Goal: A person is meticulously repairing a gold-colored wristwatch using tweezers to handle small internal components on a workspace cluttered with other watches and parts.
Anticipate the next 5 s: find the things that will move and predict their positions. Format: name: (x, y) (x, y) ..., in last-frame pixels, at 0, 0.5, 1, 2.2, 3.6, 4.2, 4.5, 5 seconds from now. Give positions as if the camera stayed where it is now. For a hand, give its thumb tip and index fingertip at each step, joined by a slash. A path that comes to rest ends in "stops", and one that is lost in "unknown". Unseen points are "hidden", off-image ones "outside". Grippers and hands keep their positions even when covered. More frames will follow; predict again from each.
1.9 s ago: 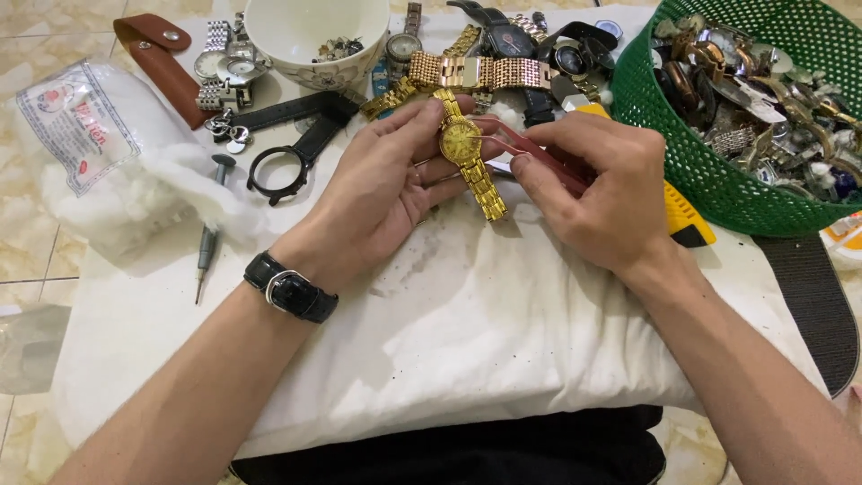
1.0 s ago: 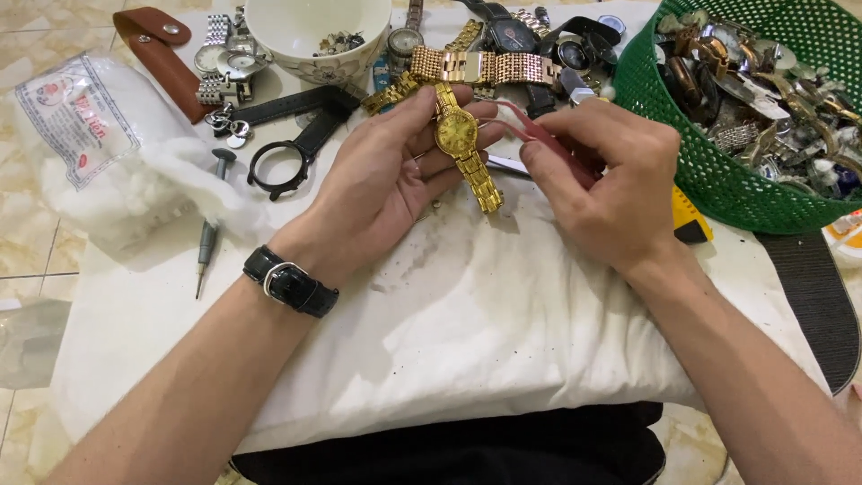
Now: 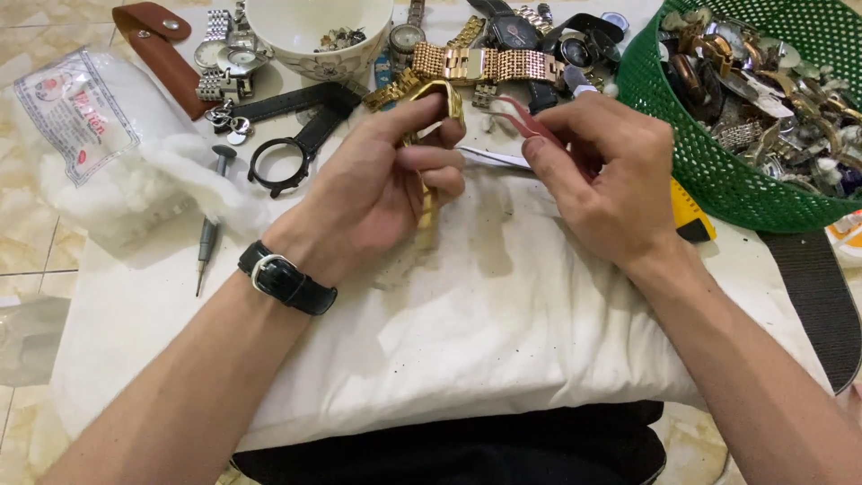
gold wristwatch: (442, 121) (432, 160) (458, 151) (470, 132) (463, 147) (466, 150) stops
pink curved tweezers: (541, 133) (545, 142) (550, 139) (550, 142) (536, 156) (532, 147) (537, 138) (542, 134)
left hand: (429, 98)/(444, 113) (418, 91)/(500, 91) (483, 174)/(506, 128) (482, 152)/(493, 129) (482, 175)/(479, 137) (483, 181)/(483, 138) stops
right hand: (532, 141)/(526, 130) (530, 151)/(522, 137) (531, 139)/(531, 131) (535, 147)/(528, 130) (528, 160)/(516, 139) (533, 145)/(518, 134) (535, 137)/(519, 135) (543, 132)/(530, 128)

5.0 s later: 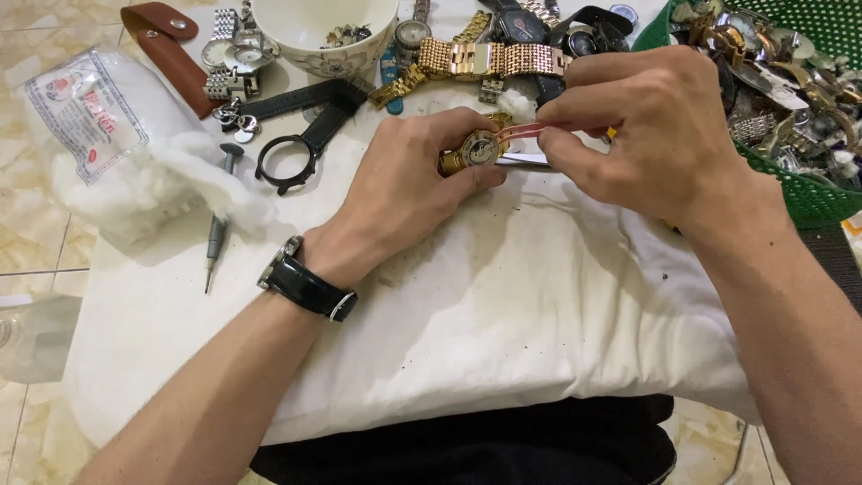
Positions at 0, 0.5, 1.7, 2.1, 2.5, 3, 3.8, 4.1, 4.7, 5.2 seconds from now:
gold wristwatch: (480, 148) (477, 153) (476, 146) (474, 153) (478, 156) (476, 136) (489, 113) (489, 114) (492, 125) (485, 134)
pink curved tweezers: (552, 128) (555, 129) (543, 133) (537, 138) (544, 133) (557, 125) (559, 122) (556, 122) (560, 131) (546, 134)
left hand: (496, 178)/(496, 137) (492, 183)/(496, 137) (498, 176)/(490, 139) (493, 182)/(490, 155) (495, 181)/(495, 151) (497, 168)/(496, 121) (484, 130)/(495, 98) (484, 127)/(498, 104) (489, 159)/(486, 89) (498, 169)/(497, 110)
right hand: (553, 125)/(539, 121) (557, 133)/(538, 121) (547, 123)/(532, 123) (546, 134)/(528, 127) (556, 130)/(534, 125) (560, 125)/(546, 120) (557, 126)/(551, 107) (554, 128)/(549, 106) (560, 142)/(546, 123) (524, 137)/(524, 107)

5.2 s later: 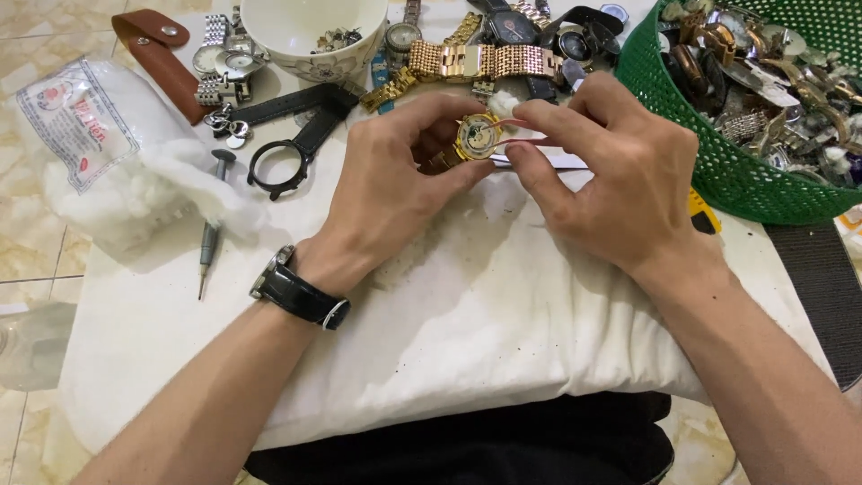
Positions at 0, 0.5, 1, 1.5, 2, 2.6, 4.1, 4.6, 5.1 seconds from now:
gold wristwatch: (478, 136) (479, 141) (483, 156) (484, 161) (473, 134) (475, 142) hidden (482, 144) (485, 146)
pink curved tweezers: (539, 135) (538, 134) (533, 146) (531, 150) (553, 160) (560, 175) (322, 207) (216, 285) (224, 285)
tiny silver button battery: hidden hidden hidden (519, 187) (519, 187) (516, 188) (279, 231) (208, 301) (221, 317)
left hand: (492, 170)/(490, 112) (481, 175)/(491, 115) (479, 185)/(500, 127) (489, 189)/(508, 141) (480, 168)/(484, 107) (480, 175)/(486, 120) (483, 161)/(481, 120) (484, 169)/(481, 114) (487, 174)/(484, 118)
right hand: (517, 139)/(516, 108) (515, 135)/(521, 102) (521, 150)/(520, 129) (519, 149)/(524, 135) (541, 167)/(542, 152) (545, 180)/(553, 163) (316, 209)/(337, 216) (226, 282)/(269, 277) (240, 289)/(265, 275)

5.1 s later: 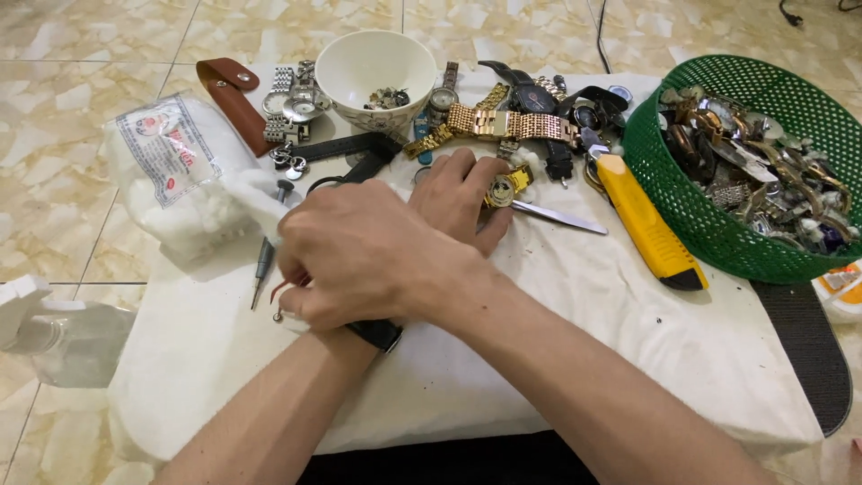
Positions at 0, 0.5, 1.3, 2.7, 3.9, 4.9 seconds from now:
gold wristwatch: (501, 190) (497, 169) (513, 163) (505, 162) (473, 145) (476, 150)
pink curved tweezers: (282, 290) (557, 182) (565, 190) (566, 194) (510, 240) (507, 239)
left hand: (501, 213)/(503, 167) (508, 195)/(499, 156) (510, 181)/(510, 149) (498, 175)/(504, 150) (466, 138)/(475, 130) (466, 131)/(483, 134)
right hand: (297, 294)/(313, 284) (541, 193)/(532, 187) (545, 196)/(550, 189) (545, 193)/(548, 186) (499, 245)/(490, 218) (501, 241)/(488, 229)

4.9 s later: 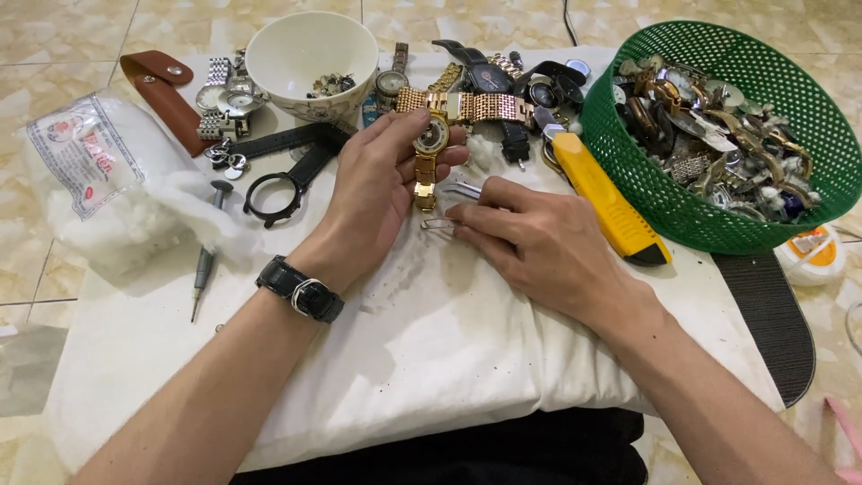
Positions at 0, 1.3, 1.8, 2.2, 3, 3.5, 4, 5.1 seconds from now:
gold wristwatch: (430, 136) (464, 154) (463, 158) (454, 152) (462, 156) (464, 156) (462, 155) (462, 141)
pink curved tweezers: (469, 228) (502, 169) (501, 172) (499, 165) (496, 167) (499, 163) (499, 161) (506, 153)
tiny silver button battery: (424, 225) (473, 159) (471, 162) hidden hidden hidden hidden hidden
left hand: (416, 116)/(437, 119) (464, 161)/(472, 141) (462, 157)/(473, 147) (450, 151)/(462, 140) (456, 163)/(472, 140) (453, 162)/(472, 138) (452, 160)/(471, 138) (440, 142)/(457, 124)
right hand: (462, 230)/(449, 218) (502, 167)/(497, 155) (502, 169)/(492, 156) (504, 172)/(499, 154) (504, 170)/(491, 155) (505, 167)/(499, 156) (505, 166)/(502, 154) (506, 166)/(505, 149)

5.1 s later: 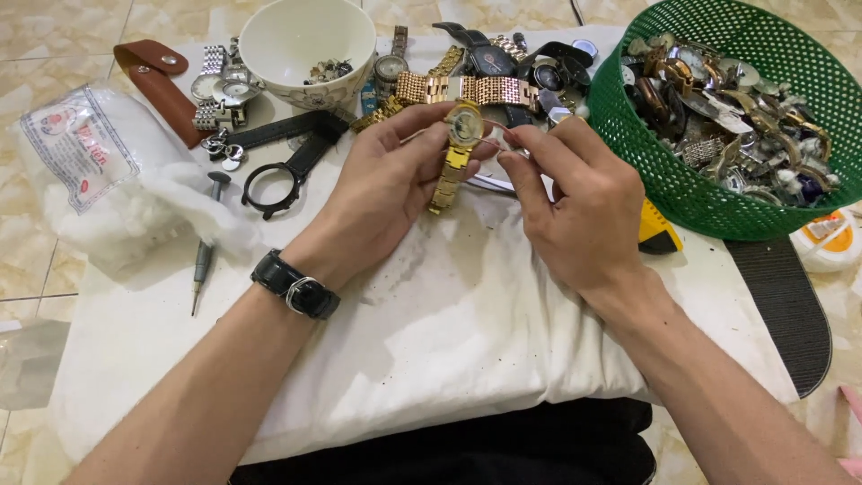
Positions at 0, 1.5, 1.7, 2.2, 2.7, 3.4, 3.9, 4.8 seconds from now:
gold wristwatch: (463, 127) (450, 142) (451, 142) (423, 155) (393, 139) (387, 139) (318, 108) (392, 151)
pink curved tweezers: (509, 139) (517, 150) (517, 150) (533, 141) (494, 192) (484, 216) stops
silver metal tweezers: (497, 186) (497, 186) (497, 186) (497, 186) (497, 186) (518, 142) (510, 153) (486, 189)
round steel watch case back: hidden hidden hidden hidden hidden hidden (384, 153) (445, 183)
left hand: (440, 129)/(458, 109) (409, 94)/(467, 115) (410, 95)/(467, 115) (401, 121)/(426, 106) (381, 88)/(435, 89) (382, 107)/(409, 77) (355, 131)/(356, 95) (383, 121)/(411, 101)
right hand: (509, 153)/(508, 134) (501, 159)/(502, 137) (502, 158)/(499, 138) (530, 148)/(526, 128) (484, 204)/(478, 180) (525, 150)/(526, 139) (516, 177)/(498, 168) (462, 189)/(451, 166)

